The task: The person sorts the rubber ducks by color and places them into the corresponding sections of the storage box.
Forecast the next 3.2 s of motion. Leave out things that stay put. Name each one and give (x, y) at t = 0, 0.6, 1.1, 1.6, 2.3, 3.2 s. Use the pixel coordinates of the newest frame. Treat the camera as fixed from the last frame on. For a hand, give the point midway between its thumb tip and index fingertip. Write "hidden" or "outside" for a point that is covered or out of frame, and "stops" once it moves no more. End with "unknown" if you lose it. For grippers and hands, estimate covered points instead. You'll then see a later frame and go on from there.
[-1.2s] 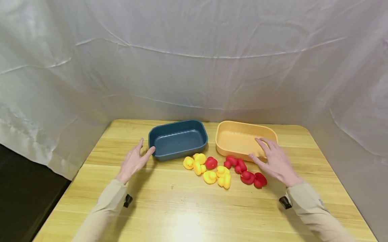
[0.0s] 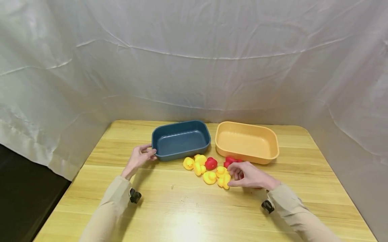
yellow rubber duck: (224, 182) (224, 181) (225, 181) (225, 173) (215, 153) (194, 143)
right hand: (229, 179) (227, 182) (228, 182) (227, 174) (217, 153) (197, 143)

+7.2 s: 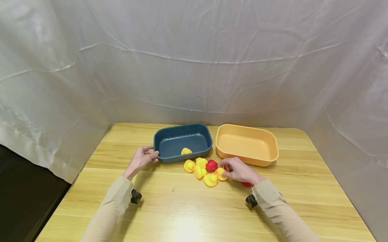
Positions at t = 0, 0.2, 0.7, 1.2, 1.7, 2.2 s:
yellow rubber duck: (222, 174) (221, 173) (220, 170) (217, 164) (213, 157) (206, 151)
right hand: (220, 172) (221, 171) (219, 167) (217, 162) (213, 155) (204, 148)

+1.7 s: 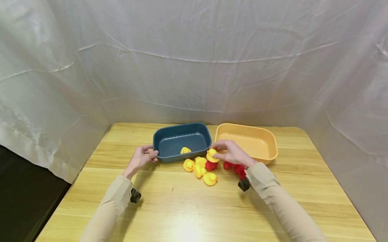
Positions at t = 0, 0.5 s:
yellow rubber duck: (212, 156) (205, 150)
right hand: (212, 154) (204, 148)

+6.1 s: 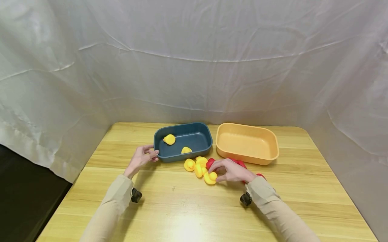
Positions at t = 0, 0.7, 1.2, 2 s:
yellow rubber duck: (210, 178) (209, 172) (207, 165) (201, 152)
right hand: (212, 178) (211, 172) (209, 164) (203, 151)

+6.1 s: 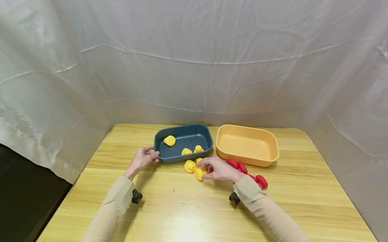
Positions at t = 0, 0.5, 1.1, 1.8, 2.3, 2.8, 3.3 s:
yellow rubber duck: (199, 173) (200, 175) (200, 174) (196, 167) (191, 161) (185, 153) (181, 148)
right hand: (200, 173) (198, 175) (198, 174) (195, 167) (191, 160) (185, 152) (180, 146)

